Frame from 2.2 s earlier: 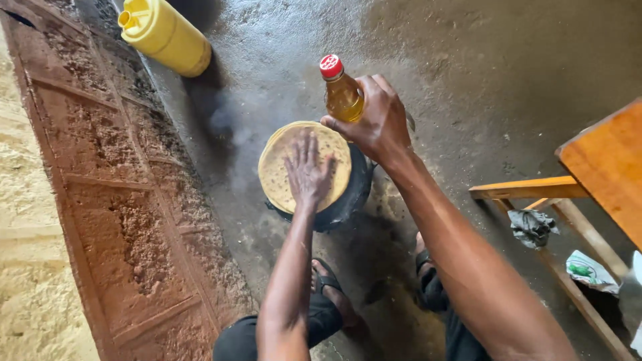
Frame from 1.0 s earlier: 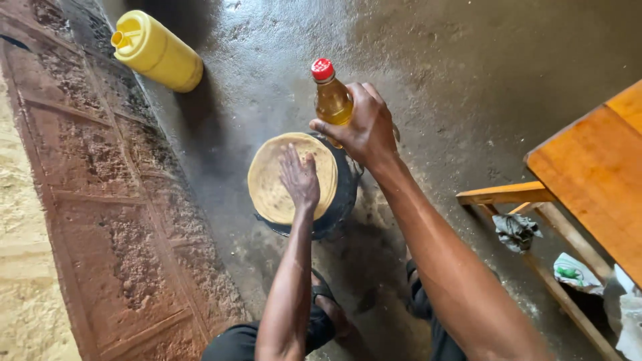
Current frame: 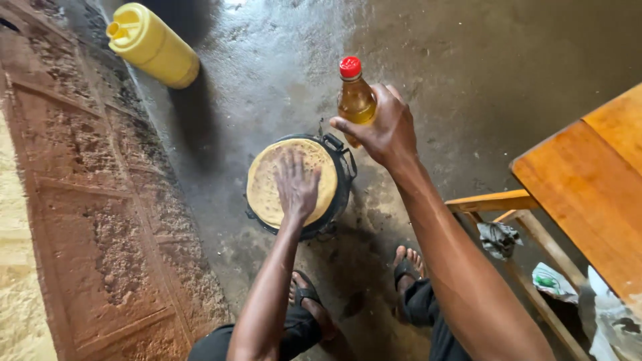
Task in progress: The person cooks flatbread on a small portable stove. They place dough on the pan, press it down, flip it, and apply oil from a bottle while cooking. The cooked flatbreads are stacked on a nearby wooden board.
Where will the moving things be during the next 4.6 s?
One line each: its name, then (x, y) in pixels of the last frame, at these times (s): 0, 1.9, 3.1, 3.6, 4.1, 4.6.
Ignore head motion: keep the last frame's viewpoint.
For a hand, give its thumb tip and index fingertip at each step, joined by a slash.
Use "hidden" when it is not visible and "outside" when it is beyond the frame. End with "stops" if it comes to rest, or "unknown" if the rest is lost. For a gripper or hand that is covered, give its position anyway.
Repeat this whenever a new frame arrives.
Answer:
oil bottle with red cap: (356, 99) (410, 220) stops
stack of round flatbreads: (291, 183) (307, 173) (297, 180) stops
metal spoon: hidden (326, 195) (426, 157) (424, 163) (434, 157) hidden
left hand: (319, 167)/(299, 146) (418, 235)/(413, 221) (318, 156)/(296, 143) (329, 166)/(308, 143) (323, 165)/(303, 144) (323, 157)/(301, 140)
right hand: (333, 124)/(361, 98) (284, 209)/(289, 210) (359, 107)/(368, 117) (355, 114)/(364, 124) (363, 109)/(370, 120) (370, 104)/(374, 117)

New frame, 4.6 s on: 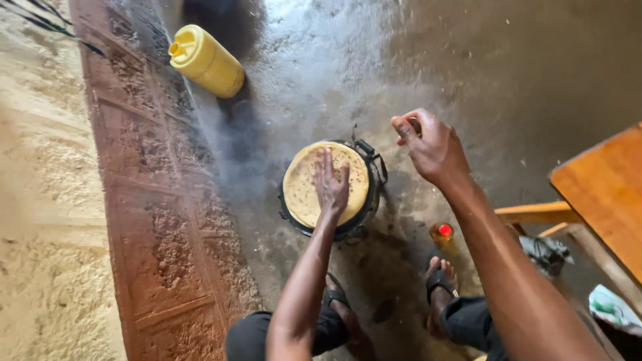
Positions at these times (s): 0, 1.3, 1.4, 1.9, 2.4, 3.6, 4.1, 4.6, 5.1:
left hand: (353, 165)/(333, 147) (359, 172)/(343, 153) (360, 180)/(347, 155) (351, 170)/(331, 152) (353, 184)/(339, 160) (342, 167)/(324, 151) (339, 164)/(318, 152) (341, 172)/(322, 156) (348, 181)/(333, 158)
right hand: (395, 116)/(401, 128) (383, 119)/(391, 129) (384, 119)/(391, 129) (389, 120)/(396, 130) (387, 123)/(390, 131) (394, 117)/(408, 120) (404, 118)/(414, 122) (400, 120)/(410, 124) (404, 133)/(411, 137)

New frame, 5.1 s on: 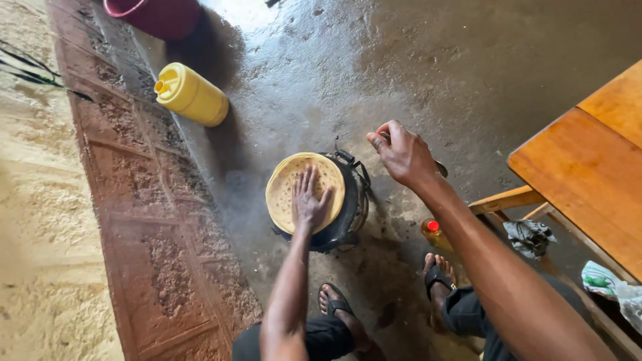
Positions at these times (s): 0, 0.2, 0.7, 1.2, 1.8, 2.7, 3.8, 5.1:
metal spoon: (439, 168) (432, 169) (360, 175) (349, 168) (350, 178) (338, 164) (342, 168) (355, 178)
left hand: (332, 187)/(315, 167) (329, 179)/(311, 166) (320, 178)/(303, 174) (290, 186)/(289, 184) (278, 177)/(288, 176) (319, 183)/(316, 183) (310, 174)/(299, 176) (308, 179)/(315, 176)
right hand: (371, 134)/(380, 138) (365, 141)/(371, 146) (358, 150)/(357, 169) (355, 156)/(354, 164) (360, 163)/(349, 171) (359, 150)/(349, 160) (350, 157)/(350, 167) (377, 159)/(367, 167)

